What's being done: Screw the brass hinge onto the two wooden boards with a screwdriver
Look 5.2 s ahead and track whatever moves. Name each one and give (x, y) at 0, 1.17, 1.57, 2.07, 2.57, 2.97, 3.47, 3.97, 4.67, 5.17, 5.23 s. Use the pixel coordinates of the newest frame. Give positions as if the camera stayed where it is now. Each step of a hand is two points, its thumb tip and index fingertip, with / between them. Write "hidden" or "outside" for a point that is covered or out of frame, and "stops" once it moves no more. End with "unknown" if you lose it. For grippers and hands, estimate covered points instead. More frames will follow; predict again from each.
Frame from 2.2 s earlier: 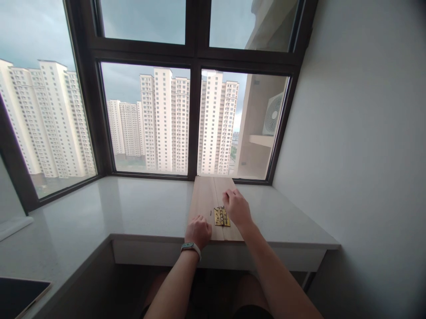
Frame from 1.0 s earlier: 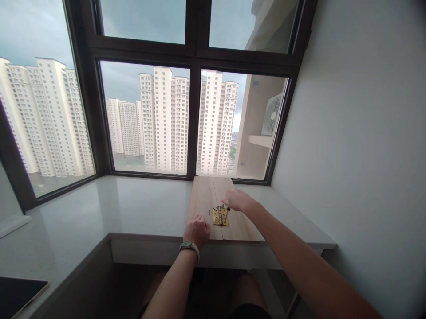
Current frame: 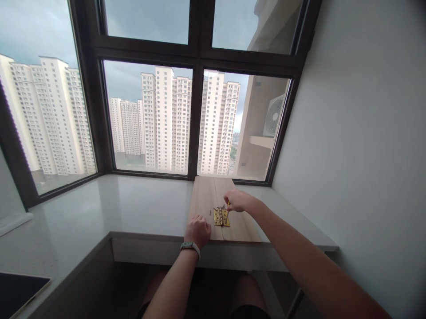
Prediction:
right hand: (228, 212)/(229, 207) (222, 203)/(230, 201) (228, 211)/(228, 205) (225, 207)/(232, 202) (223, 202)/(232, 202) (226, 209)/(228, 207) (226, 202)/(229, 203) (224, 199)/(231, 201) (223, 207)/(229, 203) (229, 208)/(227, 202) (228, 209)/(227, 201)

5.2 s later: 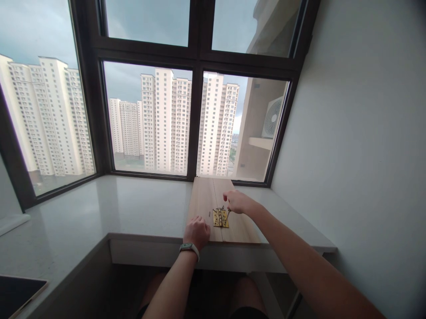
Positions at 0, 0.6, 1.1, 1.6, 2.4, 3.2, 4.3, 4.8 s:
right hand: (227, 210)/(226, 202) (228, 209)/(227, 203) (226, 203)/(230, 202) (224, 203)/(231, 202) (226, 201)/(231, 202) (226, 205)/(231, 202) (226, 205)/(232, 203) (226, 210)/(228, 204)

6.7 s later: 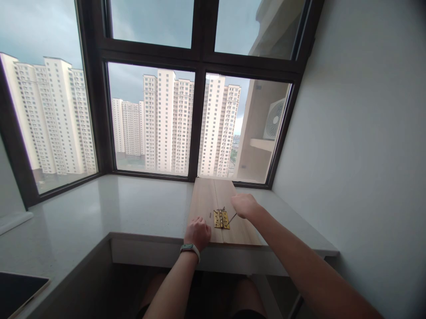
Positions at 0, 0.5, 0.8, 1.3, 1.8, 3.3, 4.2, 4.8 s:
yellow and black screwdriver: (236, 214) (235, 207) (230, 208) (216, 226) (221, 206) (234, 223) stops
left hand: (207, 224)/(207, 228) (207, 224)/(207, 227) (207, 224)/(208, 227) (207, 225)/(207, 227) (207, 224)/(207, 227) (196, 214)/(192, 208) (196, 222)/(194, 210) (196, 223)/(193, 212)
right hand: (243, 214)/(236, 208) (240, 209)/(239, 207) (227, 211)/(231, 214) (216, 229)/(220, 228) (220, 210)/(221, 211) unknown

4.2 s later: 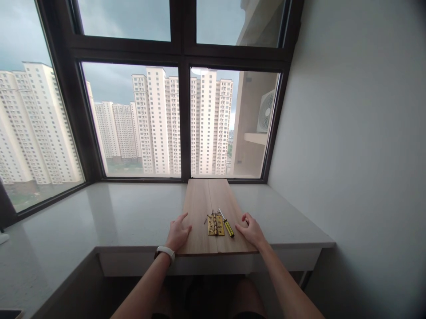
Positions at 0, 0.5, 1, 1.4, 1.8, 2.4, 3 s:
light wooden board: (198, 213) (198, 215) (196, 216) (195, 217) (183, 217) (144, 219) (125, 215)
light wooden board: (227, 214) (227, 216) (227, 216) (226, 217) (214, 216) (175, 217) (158, 215)
brass hinge: (216, 225) (216, 226) (215, 227) (214, 227) (202, 227) (156, 229) (138, 225)
left hand: (189, 226)/(186, 213) (189, 227)/(186, 215) (190, 227)/(189, 219) (207, 254)/(206, 241) (192, 253)/(192, 241) (134, 258)/(139, 244) (109, 252)/(116, 239)
right hand: (238, 225)/(243, 223) (239, 227)/(244, 225) (239, 227)/(242, 219) (240, 228)/(241, 220) (229, 229)/(229, 220) (187, 232)/(189, 221) (166, 228)/(166, 221)

